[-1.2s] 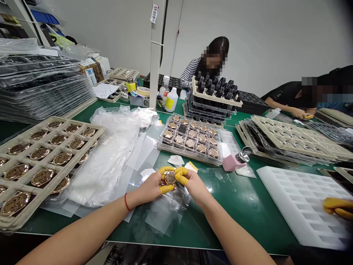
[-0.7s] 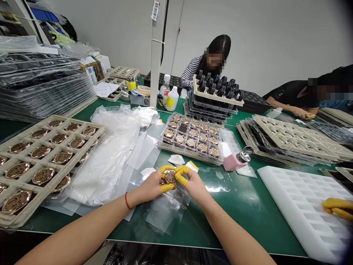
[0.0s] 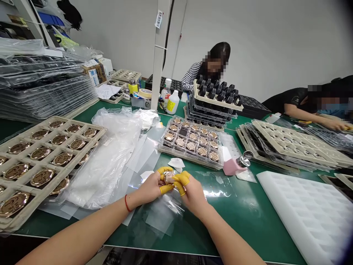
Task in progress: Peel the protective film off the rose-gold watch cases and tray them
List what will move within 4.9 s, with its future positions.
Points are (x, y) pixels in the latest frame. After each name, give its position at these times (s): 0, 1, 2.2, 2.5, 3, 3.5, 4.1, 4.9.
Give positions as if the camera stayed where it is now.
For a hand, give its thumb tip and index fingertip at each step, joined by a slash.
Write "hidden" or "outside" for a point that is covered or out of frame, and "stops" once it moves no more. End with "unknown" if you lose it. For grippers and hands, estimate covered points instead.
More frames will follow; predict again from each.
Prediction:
rose-gold watch case: (169, 178) (169, 179) (188, 131) stops
rose-gold watch case: (173, 128) (173, 128) (173, 128) (173, 128) (173, 127) (170, 183) (168, 178) (162, 167)
small white wiping cloth: (176, 163) (176, 163) (176, 163) (176, 163) (176, 163) (175, 162) (172, 175) (174, 167)
clear sheet of round protective films: (152, 225) (152, 225) (152, 225) (139, 208) (137, 219) (166, 219) stops
left hand: (174, 187)/(175, 172) (175, 189)/(176, 173) (171, 181)/(171, 165) (153, 166)/(155, 158) (163, 171)/(164, 159) (175, 190)/(176, 168) (174, 189)/(174, 172) (168, 173)/(163, 158)
right hand: (178, 180)/(174, 180) (177, 184)/(171, 182) (186, 127)/(185, 127) (173, 128)/(176, 128) (171, 127)/(174, 125) (172, 176)/(170, 163) (175, 180)/(173, 180) (178, 179)/(178, 167)

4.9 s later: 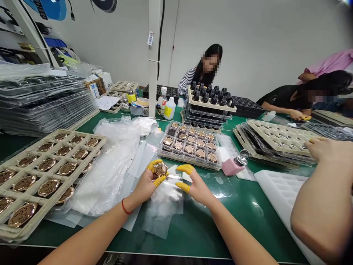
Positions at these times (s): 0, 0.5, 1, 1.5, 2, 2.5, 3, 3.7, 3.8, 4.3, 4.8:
rose-gold watch case: (161, 170) (163, 173) (166, 176) (171, 182) (171, 183) (170, 182) (168, 179) (169, 182) (169, 181) (167, 177) (168, 180)
small white and yellow sticker sheet: (188, 175) (188, 175) (188, 175) (188, 175) (188, 175) (185, 178) (184, 169) (177, 178) (177, 178) (189, 168) (189, 171)
clear sheet of round protective films: (164, 202) (157, 217) (157, 218) (156, 223) stops
left hand: (167, 176)/(162, 162) (168, 180)/(164, 164) (170, 184)/(169, 169) (174, 192)/(175, 175) (174, 192)/(175, 175) (173, 190)/(173, 173) (171, 187)/(170, 171) (175, 191)/(176, 175) (174, 189)/(174, 175) (171, 185)/(170, 168) (172, 187)/(173, 172)
right hand: (177, 182)/(177, 170) (178, 179)/(174, 175) (180, 182)/(181, 185) (176, 181)/(175, 185) (175, 181)/(175, 185) (181, 177)/(180, 175) (187, 174)/(183, 172) (180, 184)/(173, 185) (180, 185)/(173, 186) (191, 166)/(189, 164) (181, 185)/(171, 186)

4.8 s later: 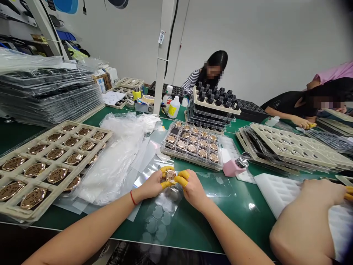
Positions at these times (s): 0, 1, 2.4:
rose-gold watch case: (170, 175) (179, 145) hidden
left hand: (175, 183)/(176, 169) (173, 176)/(171, 160) (167, 169)/(167, 160)
right hand: (183, 181)/(173, 181) (175, 144)/(175, 141) (168, 138)/(170, 137)

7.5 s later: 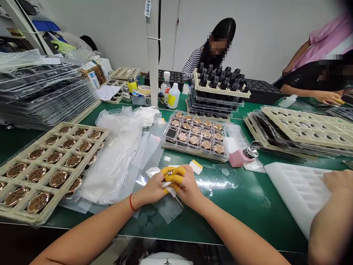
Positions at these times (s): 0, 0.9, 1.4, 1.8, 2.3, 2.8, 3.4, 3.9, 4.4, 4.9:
rose-gold watch case: (169, 175) (169, 176) (169, 179) (166, 169) (168, 170) (172, 176) (172, 177) (171, 173) (169, 171) (171, 173)
small white wiping cloth: (170, 187) (175, 172) (171, 176) (176, 163) stops
small white and yellow sticker sheet: (196, 166) (196, 166) (196, 166) (196, 166) (196, 166) (196, 166) (196, 166) (194, 166) (178, 169) (180, 169)
left hand: (177, 187)/(179, 172) (177, 184)/(176, 169) (177, 186)/(178, 175) (172, 176)/(169, 161) (173, 178)/(171, 163) (176, 184)/(177, 169) (177, 184)/(177, 169) (176, 182)/(175, 166) (177, 178)/(176, 165) (177, 180)/(178, 168)
right hand: (171, 178)/(166, 179) (174, 178)/(171, 177) (172, 179)/(170, 178) (180, 170)/(178, 170) (177, 176)/(179, 179) (176, 174)/(175, 176) (177, 175)/(176, 177) (188, 166)/(188, 163) (180, 172)/(177, 171) (180, 171)/(173, 170)

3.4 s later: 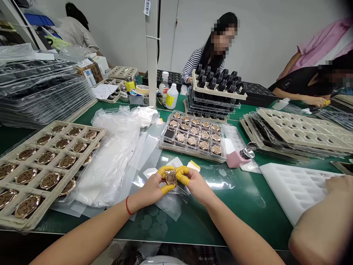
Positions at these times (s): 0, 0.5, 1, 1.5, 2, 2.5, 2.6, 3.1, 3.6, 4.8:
rose-gold watch case: (171, 178) (170, 174) (168, 172) (170, 174) (169, 174) (170, 175) (170, 175) (170, 175) (176, 126) (170, 131)
rose-gold watch case: (205, 125) (205, 125) (205, 125) (205, 125) (205, 125) (205, 125) (205, 125) (205, 125) (205, 125) (181, 155)
small white and yellow sticker sheet: (194, 166) (192, 167) (176, 170) (178, 170) (179, 179) (179, 172) (179, 173) (188, 171) (191, 169) (191, 169)
left hand: (176, 185)/(176, 170) (174, 183)/(173, 167) (175, 179)/(175, 166) (176, 181)/(176, 168) (177, 183)/(177, 168) (176, 183)/(177, 168) (176, 184)/(177, 168) (175, 183)/(175, 167) (173, 178)/(169, 160) (172, 177)/(170, 161)
right hand: (176, 176)/(175, 178) (187, 167)/(186, 164) (179, 173)/(175, 172) (179, 172)/(172, 171) (180, 180)/(174, 178) (185, 172)/(178, 170) (185, 174)/(178, 172) (191, 167)/(188, 160) (175, 126)/(172, 125) (176, 153)/(178, 141)

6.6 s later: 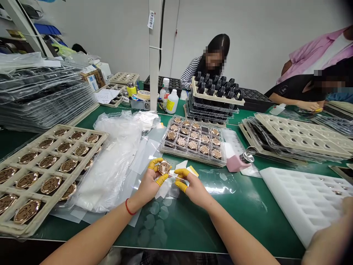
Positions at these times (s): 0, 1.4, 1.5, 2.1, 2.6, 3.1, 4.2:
rose-gold watch case: (164, 168) (170, 175) (172, 177) stops
small white and yellow sticker sheet: (192, 172) (192, 172) (192, 172) (192, 172) (191, 171) (177, 177) (180, 182)
left hand: (169, 174)/(162, 160) (174, 183)/(171, 168) (175, 186)/(173, 170) (178, 189)/(176, 173) (176, 185)/(173, 170) (175, 186)/(175, 173) (175, 187)/(176, 174)
right hand: (176, 183)/(174, 174) (180, 174)/(181, 178) (179, 175)/(177, 178) (176, 175)/(173, 179) (190, 175)/(194, 173) (179, 183)/(176, 184) (183, 184)/(177, 182)

